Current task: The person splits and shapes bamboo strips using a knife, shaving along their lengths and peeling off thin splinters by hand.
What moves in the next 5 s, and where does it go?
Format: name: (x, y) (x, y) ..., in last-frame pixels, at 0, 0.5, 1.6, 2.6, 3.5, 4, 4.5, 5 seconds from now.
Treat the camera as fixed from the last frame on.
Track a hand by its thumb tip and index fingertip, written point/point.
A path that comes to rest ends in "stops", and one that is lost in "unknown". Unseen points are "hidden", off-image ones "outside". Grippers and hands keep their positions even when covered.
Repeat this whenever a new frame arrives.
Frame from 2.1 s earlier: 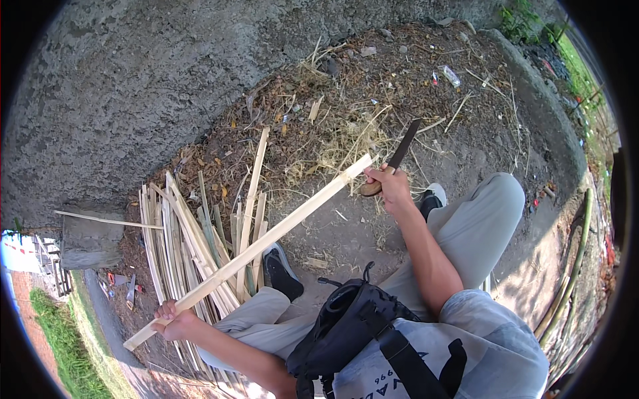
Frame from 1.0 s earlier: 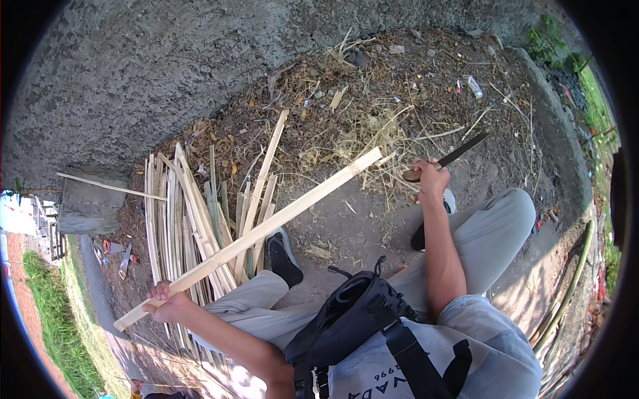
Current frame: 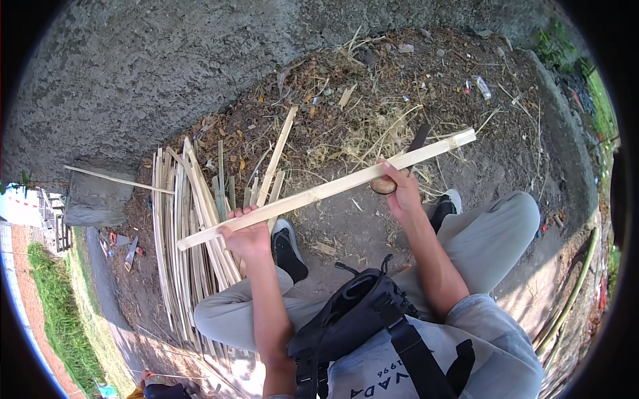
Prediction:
long flat bamboo strip: (327, 190) (370, 167) (447, 137) (205, 176) (210, 215) (211, 234) (211, 236) (219, 238)
long knife with wooden handle: (409, 154) (421, 163) (466, 145) (343, 171) (301, 205) (278, 220) (287, 215) (291, 213)
left hand: (214, 225)/(232, 214) (263, 193)/(277, 188) (305, 192)/(300, 191) (195, 143)/(211, 141) (167, 184)/(204, 212) (164, 213)/(200, 237) (166, 218)/(203, 239) (179, 221)/(210, 244)
right hand: (386, 161)/(383, 161) (432, 143)/(423, 140) (446, 132)/(450, 138) (348, 184)/(361, 196) (308, 214)/(318, 226) (293, 228)/(308, 239) (305, 225)/(318, 233) (299, 225)/(309, 233)

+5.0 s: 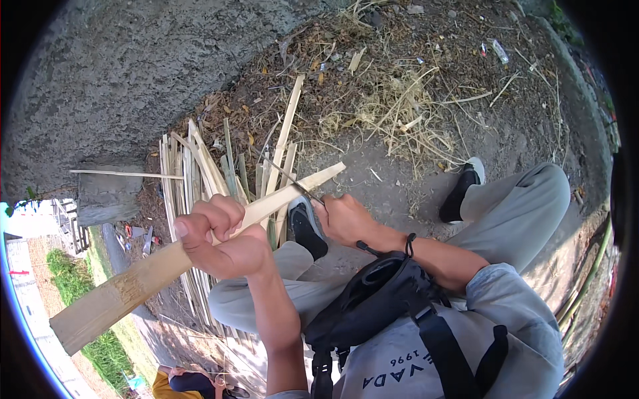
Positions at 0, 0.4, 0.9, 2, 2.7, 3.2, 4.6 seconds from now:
long flat bamboo strip: (218, 233) (221, 229) (206, 215) (209, 209) (214, 218) (220, 225) (222, 220)
long knife with wooden handle: (303, 190) (299, 192) (288, 191) (292, 184) (314, 176) (289, 184) (330, 178)
left hand: (169, 220)/(208, 240) (160, 223)/(202, 243) (141, 229)/(179, 225) (153, 225)/(176, 204) (177, 230)/(184, 208) (182, 242)/(215, 238) (215, 235)/(211, 244)
right hand: (313, 202)/(325, 210) (315, 209)/(326, 214) (314, 202)/(323, 214) (315, 196)/(324, 205) (325, 192)/(333, 204) (313, 191)/(332, 208) (341, 179)/(331, 199)

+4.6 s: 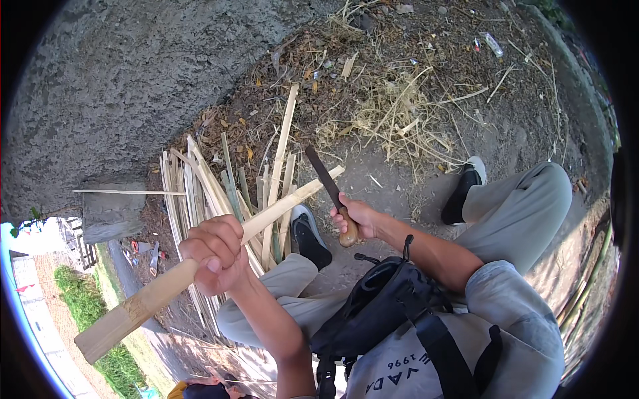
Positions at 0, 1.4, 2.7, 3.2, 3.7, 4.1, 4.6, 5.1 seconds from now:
long flat bamboo strip: (224, 244) (228, 248) (219, 255) (222, 253) (220, 256) (218, 260) stops
long knife with wooden handle: (332, 191) (320, 189) (298, 207) (311, 196) (311, 198) (312, 196) (311, 204) (306, 204)
left hand: (217, 259)/(215, 267) (222, 245)/(225, 259) (218, 246)/(220, 257) (228, 248)/(227, 257) (226, 243)/(226, 255) (225, 249)/(223, 259) (211, 249)/(212, 259) (211, 245)/(213, 257)
right hand: (342, 191)/(334, 212) (325, 193)/(328, 211) (315, 206)/(320, 225) (323, 196)/(324, 212) (322, 199)/(328, 219) (319, 203)/(328, 220) (320, 209)/(326, 224) (319, 201)/(324, 218)

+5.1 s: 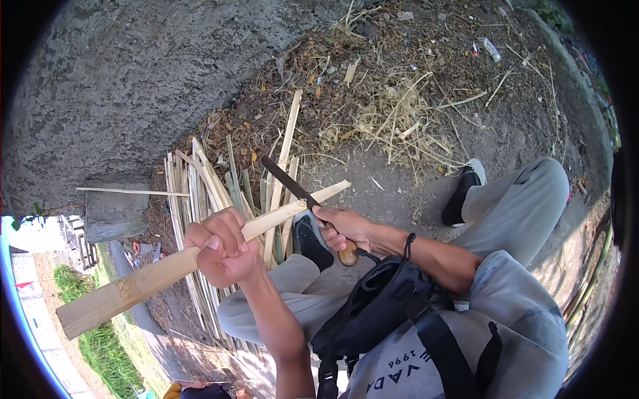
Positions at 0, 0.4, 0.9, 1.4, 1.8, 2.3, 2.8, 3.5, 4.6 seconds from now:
long flat bamboo strip: (218, 246) (217, 247) (217, 247) (218, 258) (278, 193) (368, 35) (188, 177) (212, 215) (235, 228)
long knife with wooden handle: (309, 201) (324, 196) (322, 198) (358, 156) (393, 130) (398, 3) (236, 87) (299, 190) (298, 194)
left hand: (216, 231)/(217, 244) (220, 232)/(223, 245) (214, 234)/(217, 248) (182, 274)/(190, 280) (199, 246)/(205, 238) (205, 167)/(209, 130) (92, 127)/(129, 110) (141, 196)/(175, 209) (159, 238)/(192, 257)
right hand: (320, 199)/(326, 216) (321, 202)/(326, 219) (326, 202)/(330, 220) (350, 165)/(354, 179) (363, 133)/(371, 136) (363, 73)/(390, 73) (290, 148)/(310, 140) (320, 205)/(332, 207) (320, 198)/(332, 204)

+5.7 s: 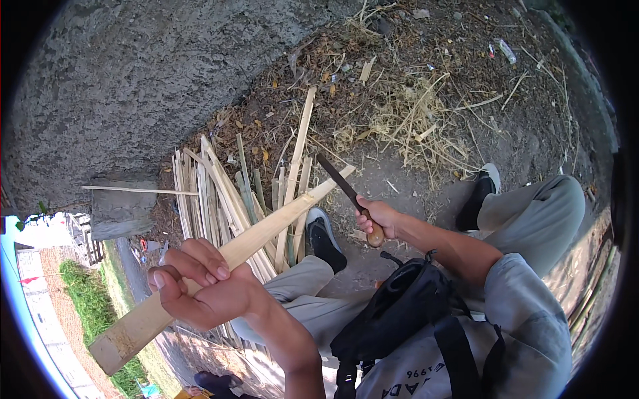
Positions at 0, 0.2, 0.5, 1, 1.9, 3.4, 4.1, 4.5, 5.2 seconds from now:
long flat bamboo strip: (238, 249) (238, 250) (240, 247) (238, 250) (235, 261) (229, 272) (232, 276) (226, 281) (226, 269)
long knife with wooden handle: (349, 194) (345, 197) (344, 189) (322, 197) (312, 206) (325, 196) (331, 200) (325, 210) (336, 202)
left hand: (152, 271)/(182, 281) (155, 267)/(180, 273) (160, 260)/(180, 264) (152, 278)/(181, 288) (159, 286)/(185, 297) (175, 274)/(198, 283) (163, 283)/(189, 292) (174, 278)/(197, 287) (178, 250)/(202, 265)
right hand: (358, 193)/(358, 211) (351, 195)/(353, 214) (344, 187)/(347, 206) (337, 198)/(341, 218) (326, 205)/(334, 227) (332, 195)/(338, 215) (328, 205)/(336, 224) (332, 206)/(339, 224) (334, 200)/(339, 218)

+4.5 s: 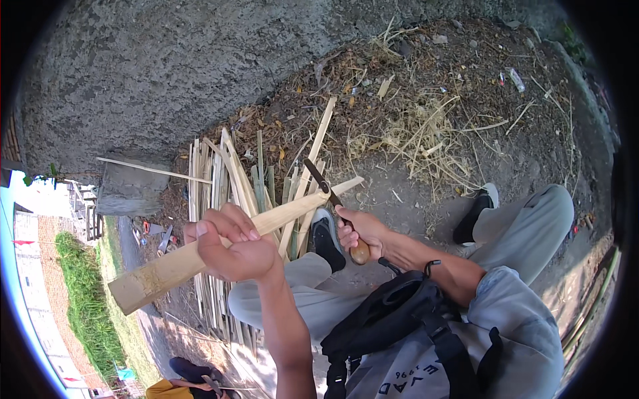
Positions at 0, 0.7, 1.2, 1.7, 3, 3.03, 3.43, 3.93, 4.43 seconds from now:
long flat bamboo strip: (248, 229) (251, 216) (253, 215) (249, 218) (247, 226) (247, 226) (239, 220) (236, 216) (232, 226)
long knife with wooden handle: (334, 202) (345, 196) (339, 190) (324, 193) (312, 193) (311, 192) (321, 184) (327, 175) (433, 50)
thin curled bamboo shaving: hidden hidden hidden hidden (334, 182) (334, 181) (344, 178) (352, 174) (430, 58)
left hand: (202, 218)/(219, 233) (214, 191)/(230, 210) (210, 195)/(227, 214) (207, 200)/(225, 214) (214, 197)/(229, 216) (214, 199)/(229, 218) (228, 181)/(242, 202) (229, 178)/(242, 198) (170, 225)/(200, 226)
right hand: (341, 199)/(346, 216) (344, 194)/(347, 210) (339, 193)/(342, 212) (329, 199)/(337, 219) (319, 191)/(334, 222) (318, 192)/(335, 222) (326, 188)/(340, 220) (334, 176)/(347, 213) (436, 57)/(436, 96)

